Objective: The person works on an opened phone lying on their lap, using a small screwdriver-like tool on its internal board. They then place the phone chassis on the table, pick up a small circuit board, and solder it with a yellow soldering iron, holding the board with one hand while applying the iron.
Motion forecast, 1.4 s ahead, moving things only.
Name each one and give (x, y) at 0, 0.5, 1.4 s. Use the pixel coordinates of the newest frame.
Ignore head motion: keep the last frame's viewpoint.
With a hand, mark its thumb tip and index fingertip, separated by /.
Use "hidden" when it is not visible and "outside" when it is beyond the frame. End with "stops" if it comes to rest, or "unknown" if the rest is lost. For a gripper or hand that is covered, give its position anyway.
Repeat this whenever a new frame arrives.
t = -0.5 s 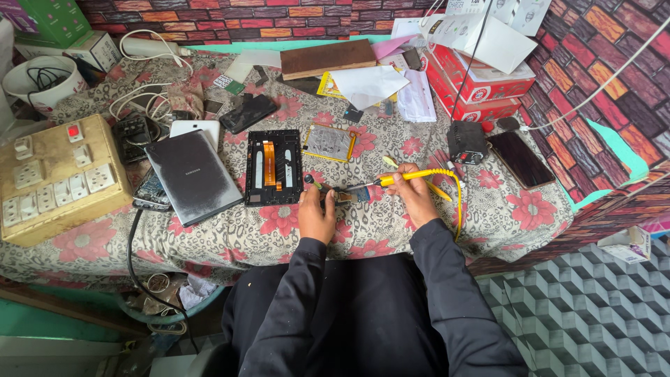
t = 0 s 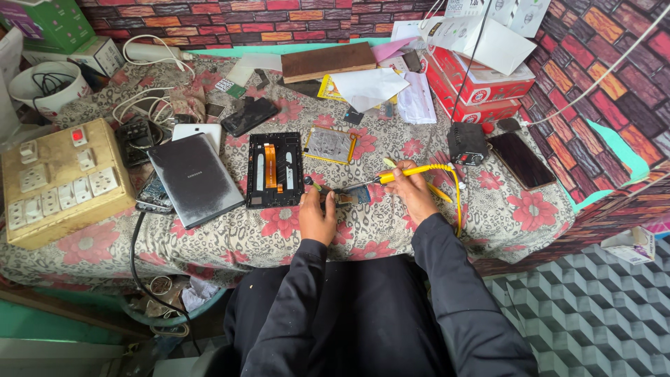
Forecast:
right hand: (397, 170)/(394, 171) (382, 169)/(381, 169) (393, 170)/(392, 172)

